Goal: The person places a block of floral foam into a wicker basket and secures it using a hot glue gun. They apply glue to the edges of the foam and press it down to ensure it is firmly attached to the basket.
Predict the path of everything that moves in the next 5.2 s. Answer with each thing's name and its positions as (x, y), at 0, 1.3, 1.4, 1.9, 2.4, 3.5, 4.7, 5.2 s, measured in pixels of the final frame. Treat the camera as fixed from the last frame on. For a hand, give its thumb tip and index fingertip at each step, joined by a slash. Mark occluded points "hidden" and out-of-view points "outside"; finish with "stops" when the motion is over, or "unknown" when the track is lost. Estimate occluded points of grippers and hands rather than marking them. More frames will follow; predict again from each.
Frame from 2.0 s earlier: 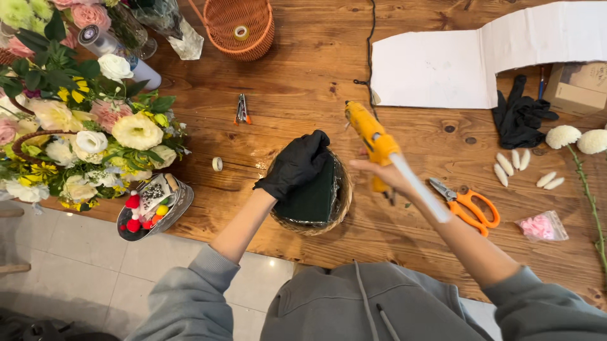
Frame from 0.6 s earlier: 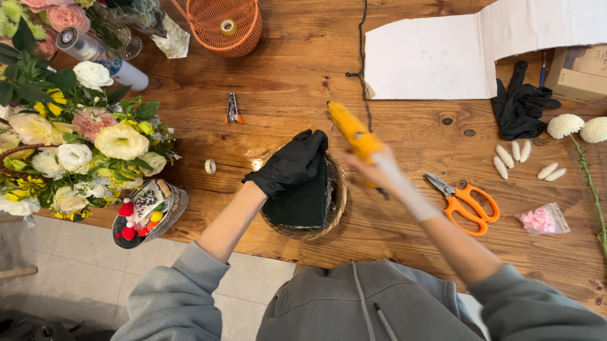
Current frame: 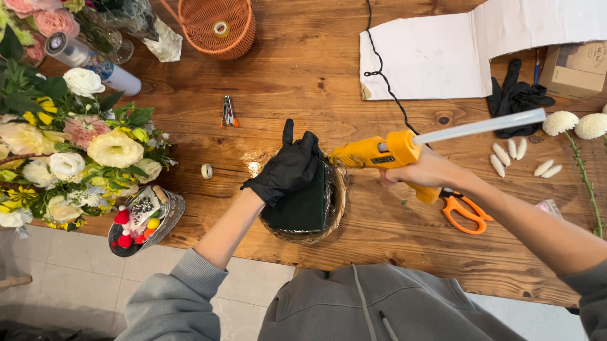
yellow hot glue gun: (387, 154) (359, 146) (359, 147) (364, 149) (387, 148) (364, 163) (361, 149) (340, 141)
round tan wicker basket: (303, 201) (303, 201) (303, 201) (303, 201) (303, 201) (298, 186) (296, 185) (293, 187)
dark green floral foam block: (299, 198) (300, 199) (300, 200) (298, 200) (300, 198) (296, 174) (295, 177) (292, 179)
left hand: (315, 168)/(316, 136) (324, 164)/(318, 129) (324, 164)/(320, 128) (327, 165)/(319, 125) (326, 160)/(311, 127) (215, 176)/(242, 163) (204, 203)/(227, 182) (241, 191)/(249, 175)
right hand: (386, 187)/(382, 183) (371, 177)/(375, 177) (369, 179)/(376, 179) (370, 186)/(372, 184) (386, 183)/(379, 168) (340, 178)/(348, 165) (340, 154)/(352, 146) (322, 151)/(336, 132)

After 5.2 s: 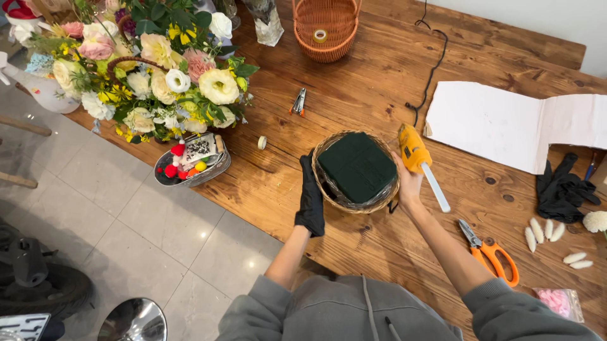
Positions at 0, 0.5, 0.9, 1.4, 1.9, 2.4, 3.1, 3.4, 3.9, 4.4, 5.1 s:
yellow hot glue gun: (412, 152) (448, 158) (425, 151) (446, 176) (451, 200) (453, 202) (419, 217) (414, 220) (434, 224) stops
round tan wicker basket: (356, 174) (364, 174) (365, 172) (360, 173) (360, 168) (359, 174) (354, 184) (358, 184) (360, 180) (345, 163) (349, 163)
dark green floral foam block: (357, 168) (365, 166) (365, 165) (363, 163) (365, 162) (365, 168) (359, 177) (362, 177) (361, 174) (348, 155) (353, 156)
left hand: (320, 154)/(324, 149) (353, 198)/(322, 138) (367, 215)/(335, 148) (323, 160)/(306, 145) (327, 149)/(323, 131) (329, 169)/(317, 150) (314, 175)/(312, 153) (314, 189)/(316, 171) (321, 206)/(333, 202) (323, 125)/(323, 124) (356, 113)/(352, 101)
right hand: (389, 156)/(405, 146) (418, 164)/(423, 164) (399, 165)/(405, 163) (413, 190)/(423, 186) (416, 204)/(426, 204) (438, 216)/(452, 200) (425, 233)/(428, 209) (411, 234)/(423, 212) (361, 210)/(378, 208) (377, 175)/(386, 174) (391, 185)/(399, 177)

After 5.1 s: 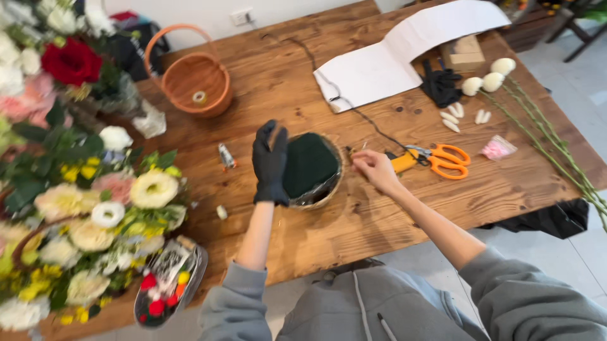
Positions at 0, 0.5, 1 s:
left hand: (287, 127)/(276, 122) (326, 29)/(333, 30) (385, 23)/(383, 20)
right hand: (350, 159)/(350, 150) (352, 169)/(352, 165) (491, 163)/(463, 181)

